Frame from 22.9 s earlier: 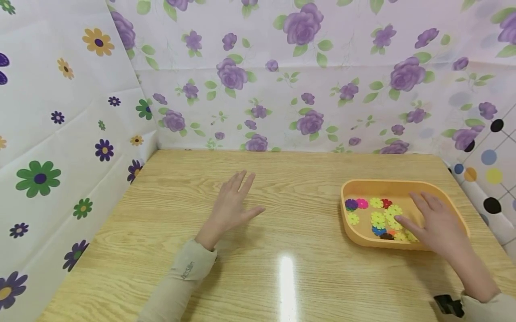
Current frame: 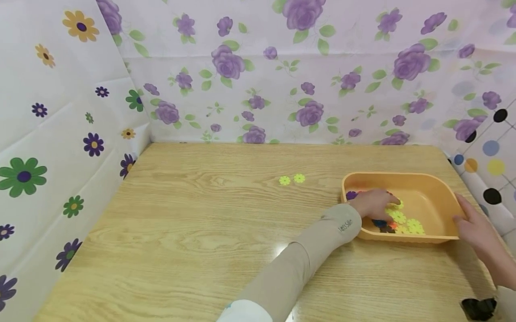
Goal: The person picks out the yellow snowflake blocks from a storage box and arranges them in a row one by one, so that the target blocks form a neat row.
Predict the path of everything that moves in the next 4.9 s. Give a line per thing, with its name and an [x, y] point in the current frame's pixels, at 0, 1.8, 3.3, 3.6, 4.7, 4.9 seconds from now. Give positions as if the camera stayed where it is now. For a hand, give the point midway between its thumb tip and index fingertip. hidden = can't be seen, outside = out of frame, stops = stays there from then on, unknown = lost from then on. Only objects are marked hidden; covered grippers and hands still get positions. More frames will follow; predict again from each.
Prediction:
yellow snowflake block: [398, 216] [402, 212] [374, 194] [351, 188] [303, 177] [295, 176]
left hand: [391, 212] [396, 207] [366, 188] [344, 182] [298, 172] [290, 171]

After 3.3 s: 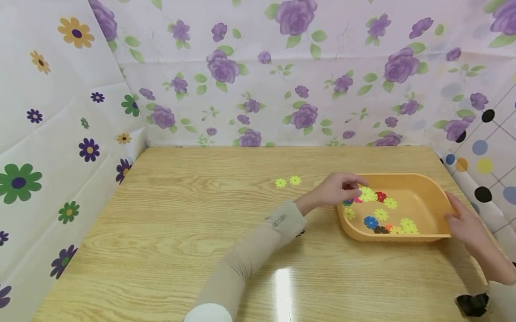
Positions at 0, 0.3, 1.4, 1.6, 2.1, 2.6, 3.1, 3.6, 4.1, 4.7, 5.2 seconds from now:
yellow snowflake block: [367, 194] [345, 188] [298, 179] [290, 178] [275, 181] [265, 184] stops
left hand: [360, 189] [339, 183] [293, 174] [285, 173] [270, 176] [260, 179] [258, 178] [272, 173] [294, 175] [331, 181] [362, 190]

